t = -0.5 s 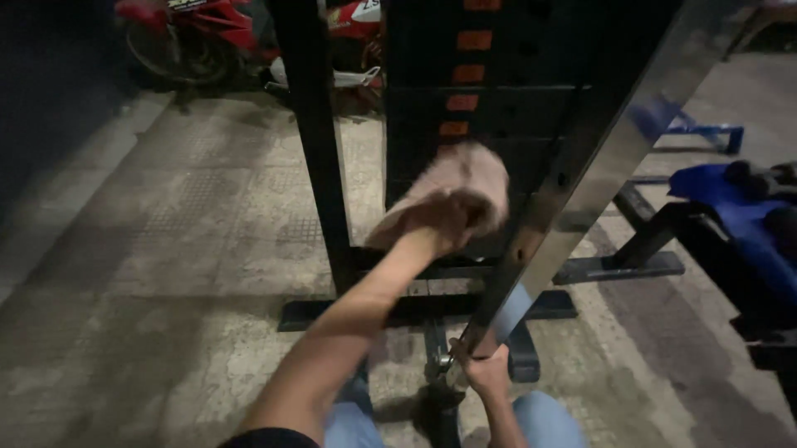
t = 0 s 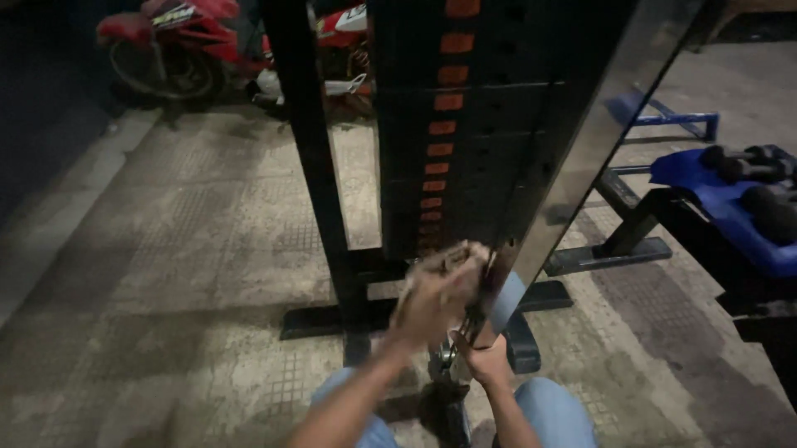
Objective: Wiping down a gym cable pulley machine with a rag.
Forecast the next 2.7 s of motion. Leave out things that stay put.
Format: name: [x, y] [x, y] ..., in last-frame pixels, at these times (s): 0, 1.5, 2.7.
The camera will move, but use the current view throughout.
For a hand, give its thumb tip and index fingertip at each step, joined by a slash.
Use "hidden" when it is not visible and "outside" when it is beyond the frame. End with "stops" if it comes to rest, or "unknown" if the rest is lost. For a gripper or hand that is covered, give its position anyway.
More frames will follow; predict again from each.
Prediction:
pinkish cleaning rag: [446, 276] [357, 271] [365, 248]
left hand: [470, 293]/[479, 278] [375, 275]/[381, 264] [380, 269]/[373, 260]
right hand: [455, 332]/[466, 324] [467, 313]/[476, 298] [458, 285]/[464, 287]

